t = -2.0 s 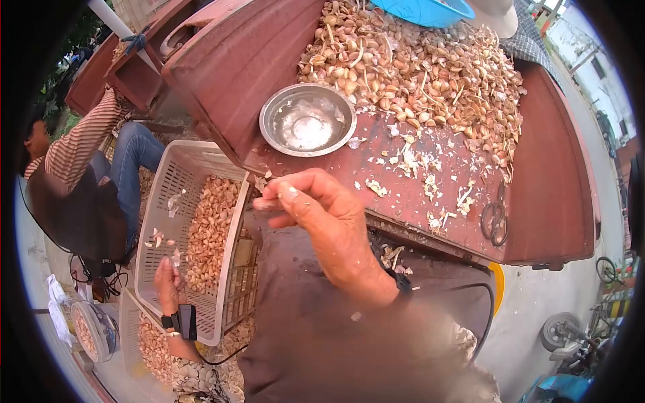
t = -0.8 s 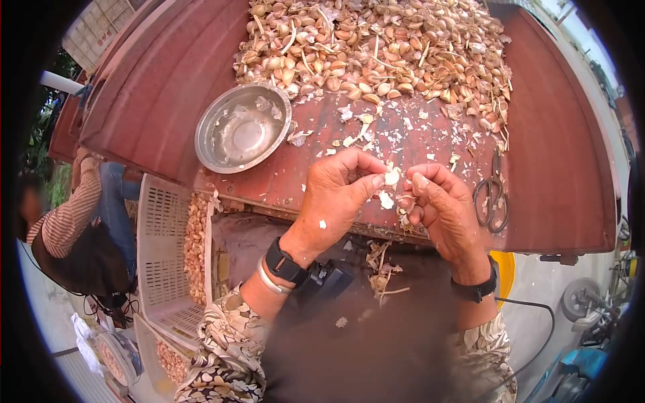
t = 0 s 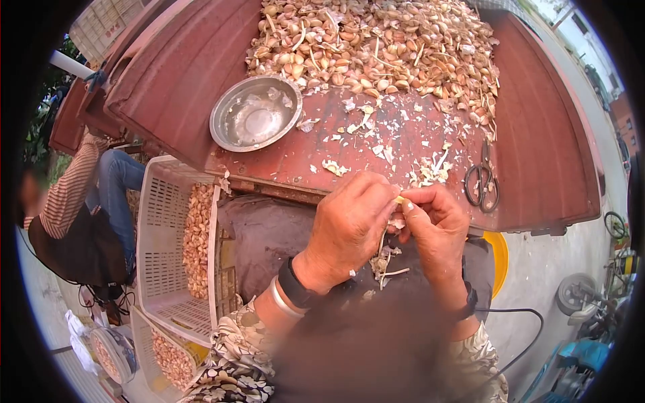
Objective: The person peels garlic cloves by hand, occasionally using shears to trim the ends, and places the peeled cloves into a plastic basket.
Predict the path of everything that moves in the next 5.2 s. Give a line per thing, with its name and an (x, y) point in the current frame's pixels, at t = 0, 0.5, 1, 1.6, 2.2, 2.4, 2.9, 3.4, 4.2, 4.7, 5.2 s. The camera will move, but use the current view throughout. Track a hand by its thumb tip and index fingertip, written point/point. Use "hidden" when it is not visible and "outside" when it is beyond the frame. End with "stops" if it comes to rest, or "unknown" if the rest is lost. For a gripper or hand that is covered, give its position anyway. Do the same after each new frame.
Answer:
garlic clove: (399, 200) (407, 215) hidden hidden hidden hidden hidden hidden hidden hidden hidden
handful of garlic cloves: hidden hidden hidden hidden hidden hidden (494, 176) (443, 177) (449, 179) (454, 179) (449, 183)
pile of garlic skins: (431, 171) (431, 171) (431, 171) (431, 171) (431, 171) (431, 164) (418, 161) stops
left hand: (388, 205)/(394, 192) (389, 216)/(393, 213) (380, 226)/(389, 218) (191, 245)/(191, 230) (374, 147)/(367, 116) (397, 164)/(405, 151) (379, 123)/(379, 115) (507, 310)/(520, 299) (371, 88)/(371, 79) (398, 116)/(400, 115) (523, 339)/(544, 317)
right hand: (406, 200)/(402, 198) (410, 208)/(411, 201) (430, 202)/(381, 195) (392, 90)/(393, 84) (525, 327)/(505, 349) (527, 356)/(540, 338) (506, 172)/(489, 153) (452, 169)/(443, 165) (459, 163)/(452, 164) (462, 163)/(455, 165) (457, 164)/(449, 168)

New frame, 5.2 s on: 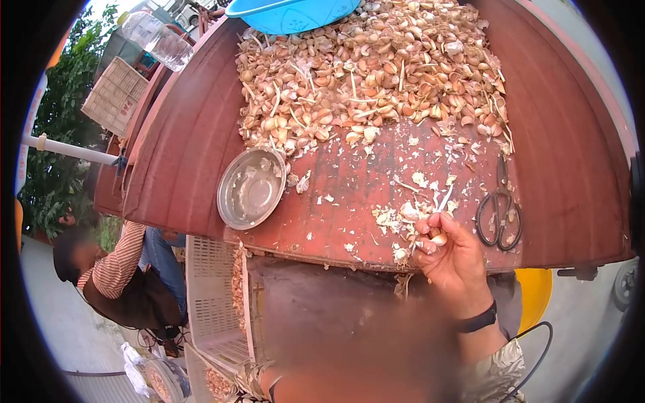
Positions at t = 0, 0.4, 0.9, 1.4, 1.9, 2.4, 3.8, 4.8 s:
handful of garlic cloves: (437, 239) (438, 237) (438, 237) (445, 235) (440, 239) (438, 237) (443, 225) (440, 236)
left hand: outside outside (422, 234)/(434, 219) (368, 151)/(369, 144) outside (439, 364)/(467, 335) (384, 150)/(382, 143) (382, 181)/(380, 173)
right hand: (448, 213)/(436, 222) (449, 210)/(435, 220) (450, 208)/(431, 216) (455, 208)/(444, 216) (449, 211)/(437, 222) (449, 210)/(432, 220) (460, 203)/(441, 200) (456, 205)/(434, 205)

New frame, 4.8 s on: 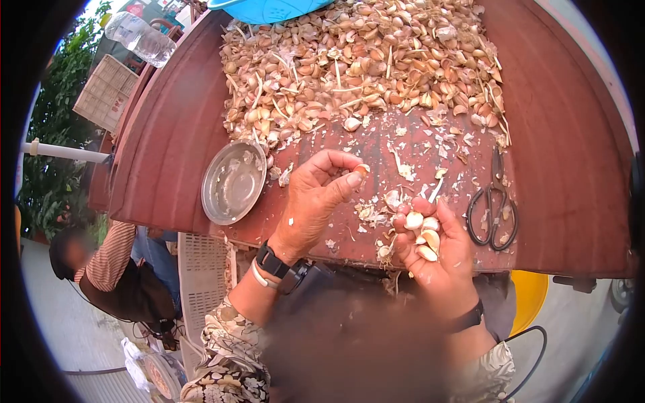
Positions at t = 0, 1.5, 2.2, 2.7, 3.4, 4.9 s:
handful of garlic cloves: (425, 235) (431, 235) (408, 242) (387, 272) (381, 284) hidden
garlic clove: hidden hidden (383, 231) (366, 243) (365, 263) hidden
left hand: (359, 176)/(358, 168) (331, 133)/(330, 123) (377, 225)/(383, 216) (351, 248)/(360, 231) (358, 268)/(358, 256) (196, 308)/(196, 302)
right hand: (444, 202)/(419, 201) (437, 202)/(424, 203) (392, 227)/(388, 220) (379, 239)/(366, 232) (378, 241)/(372, 246) (300, 119)/(304, 115)

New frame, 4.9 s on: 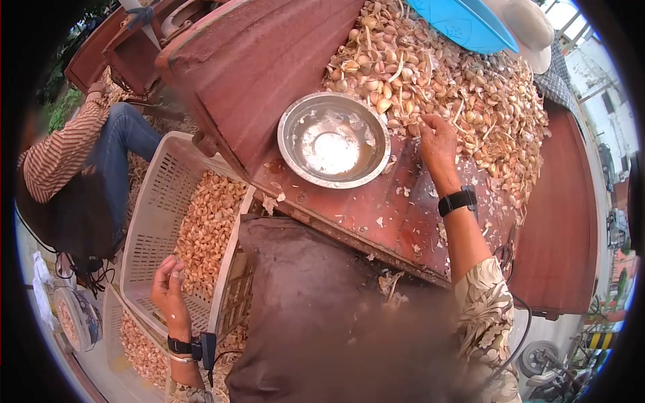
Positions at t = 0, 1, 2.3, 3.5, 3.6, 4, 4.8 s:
pile of garlic skins: (471, 243) (471, 243) (444, 248) (444, 258) stops

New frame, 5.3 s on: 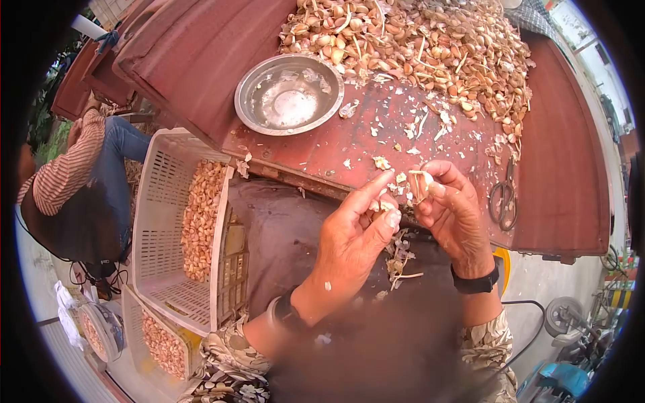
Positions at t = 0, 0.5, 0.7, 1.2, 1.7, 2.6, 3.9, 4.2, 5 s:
garlic clove: (420, 184) (405, 233) (401, 235) (417, 273) (373, 338) hidden hidden hidden hidden
left hand: (393, 217)/(394, 190) (394, 247)/(399, 227) (397, 246)/(402, 224) (412, 290)/(424, 265) (356, 342)/(356, 329) outside (383, 264)/(386, 253) outside (118, 289)/(112, 266)
right hand: (437, 181)/(429, 166) (410, 243)/(412, 229) (407, 251)/(417, 234) (418, 283)/(428, 267) (392, 370)/(398, 351) (472, 105)/(473, 100) (394, 276)/(399, 248) outside (177, 303)/(159, 254)

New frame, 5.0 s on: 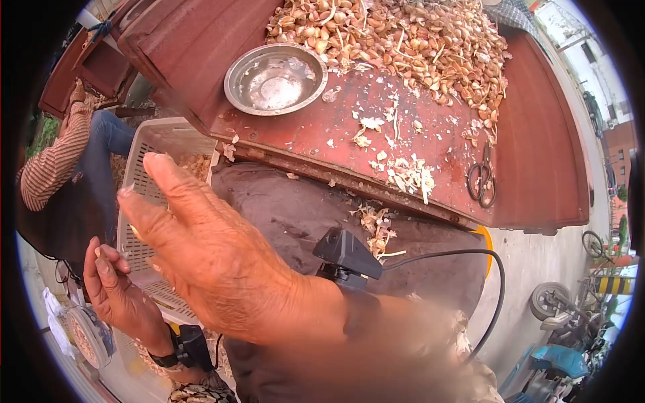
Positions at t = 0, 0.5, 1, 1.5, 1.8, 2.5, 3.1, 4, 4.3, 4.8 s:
garlic piece with stem: hidden hidden hidden hidden hidden hidden hidden (433, 137) (438, 154) (448, 187)
pile of garlic skins: (409, 175) (409, 175) (409, 175) (409, 175) (409, 175) (356, 226) (390, 238) stops
left hand: (107, 265)/(102, 242) (398, 166)/(415, 154) (412, 131)/(415, 125) (167, 238)/(172, 230) (228, 242)/(240, 242) (344, 152)/(351, 128) (430, 62)/(417, 31) (410, 121)/(423, 109) (445, 167)/(448, 165) (454, 191)/(452, 178)
right hand: (173, 255)/(159, 201) (509, 258)/(494, 253) (483, 236)/(481, 224) (402, 172)/(404, 168) (361, 234)/(357, 214) (373, 205)/(359, 180) (504, 172)/(492, 154) (455, 194)/(457, 184) (459, 192)/(460, 184) (449, 201)/(454, 189)

